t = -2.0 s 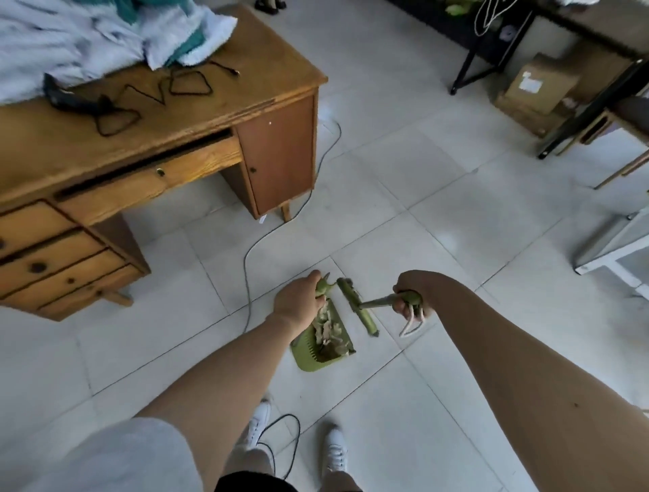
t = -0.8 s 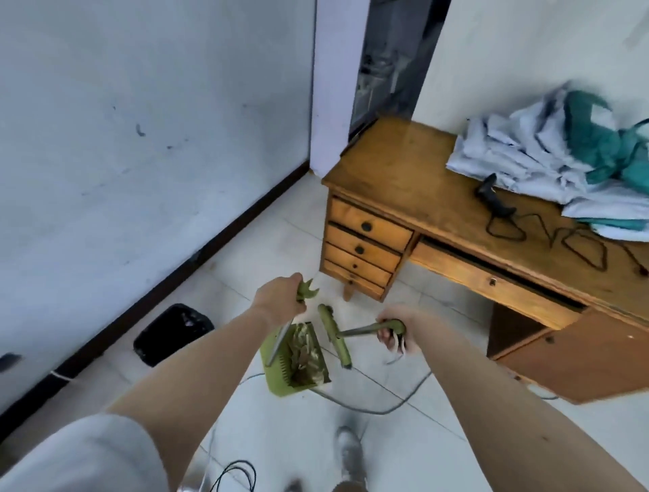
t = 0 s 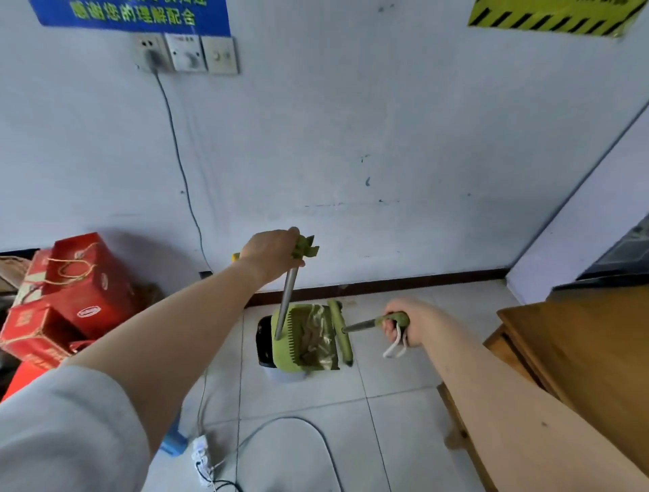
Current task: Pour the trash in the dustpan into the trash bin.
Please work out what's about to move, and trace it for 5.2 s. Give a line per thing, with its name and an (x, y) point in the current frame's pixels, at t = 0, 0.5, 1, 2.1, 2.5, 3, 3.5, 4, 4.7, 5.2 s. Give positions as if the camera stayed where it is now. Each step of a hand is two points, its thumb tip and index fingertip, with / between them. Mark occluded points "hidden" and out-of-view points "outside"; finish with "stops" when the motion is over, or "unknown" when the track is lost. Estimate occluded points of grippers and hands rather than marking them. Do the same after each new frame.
green broom with metal handle and cord loop: (355, 328) (304, 294) (289, 277) (282, 303) (282, 303) (288, 306) (292, 333) (292, 329) (259, 348) (263, 315)
green long-handled dustpan: (294, 335) (245, 300) (233, 291) (229, 304) (225, 310) (232, 320) (233, 345) (227, 347) (206, 360) (203, 340)
pile of paper scraps: (318, 336) (265, 301) (252, 288) (245, 316) (244, 322) (252, 333) (255, 356) (250, 368) (226, 380) (229, 352)
left hand: (302, 259)/(290, 246) (262, 250)/(251, 238) (252, 258)/(243, 247) (193, 330)/(222, 317) (198, 342)/(214, 340) (209, 380)/(220, 375) (220, 399)/(224, 398) (199, 391)/(207, 382) (172, 414)/(184, 406) (165, 390)/(172, 376)
right hand: (387, 320)/(383, 323) (329, 282)/(328, 281) (310, 268)/(309, 265) (302, 285)/(300, 284) (308, 280)/(307, 277) (311, 275)/(308, 274) (324, 303)/(317, 302) (325, 298)/(324, 294) (299, 321)/(290, 312) (300, 289)/(297, 288)

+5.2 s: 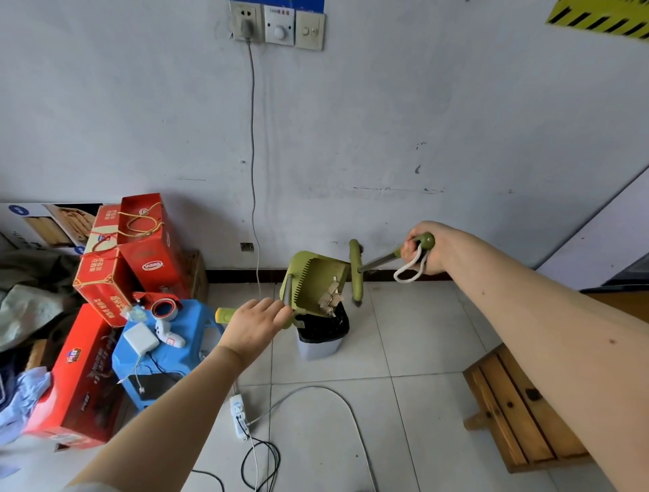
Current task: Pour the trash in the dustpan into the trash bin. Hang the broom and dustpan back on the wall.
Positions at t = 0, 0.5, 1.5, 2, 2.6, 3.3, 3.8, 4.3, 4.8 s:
green broom with metal handle and cord loop: (371, 266) (386, 264) (386, 302) (398, 308) (400, 295) (394, 279) (440, 261) (468, 216) (458, 149)
green long-handled dustpan: (308, 285) (299, 283) (301, 317) (303, 293) (312, 294) (322, 289) (368, 288) (414, 288) (421, 230)
pile of paper scraps: (331, 298) (321, 298) (312, 347) (315, 332) hidden hidden hidden hidden hidden
left hand: (274, 325)/(283, 313) (263, 321)/(270, 314) (271, 395)/(285, 389) (273, 342)/(284, 340) (281, 334)/(292, 334) (292, 312)/(302, 311) (358, 260)/(367, 242) (414, 209)/(417, 192) (414, 159)/(415, 146)
right hand: (407, 246)/(408, 243) (416, 254)/(414, 257) (425, 287)/(425, 288) (436, 290)/(436, 292) (433, 281)/(432, 281) (426, 266)/(426, 265) (459, 238)/(465, 236) (477, 140)/(472, 152) (483, 28)/(479, 45)

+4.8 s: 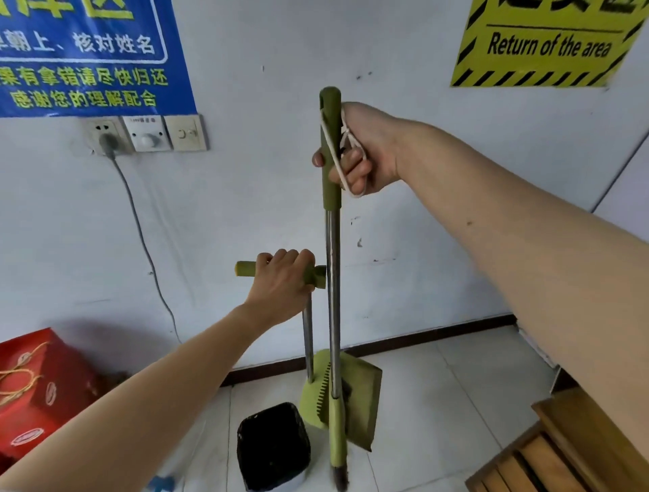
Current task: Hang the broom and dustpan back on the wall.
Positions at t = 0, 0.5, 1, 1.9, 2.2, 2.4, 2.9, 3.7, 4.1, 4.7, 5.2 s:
green broom with metal handle and cord loop: (334, 299) (377, 229) (406, 181) (347, 203) (353, 205) (363, 195) (368, 196) (397, 189) (398, 186) (375, 154) (370, 138)
green long-handled dustpan: (327, 391) (382, 311) (412, 260) (372, 284) (381, 272) (382, 265) (397, 263) (375, 233) (396, 199) (367, 168) (363, 164)
left hand: (307, 285)/(306, 267) (362, 229)/(345, 221) (387, 175)/(367, 182) (348, 163)/(326, 177) (355, 173)/(342, 180) (367, 172)/(350, 175) (376, 175)/(356, 180) (376, 51)/(385, 71) (381, 81)/(389, 92) (365, 75)/(360, 69) (376, 72)/(374, 63)
right hand: (327, 139)/(324, 163) (373, 108)/(370, 130) (393, 66)/(386, 86) (338, 209)/(340, 210) (338, 213)/(332, 207) (342, 209)/(339, 209) (352, 211)/(356, 213) (368, 234)/(369, 236) (380, 148)/(369, 143) (379, 82)/(376, 96) (371, 60)/(375, 77)

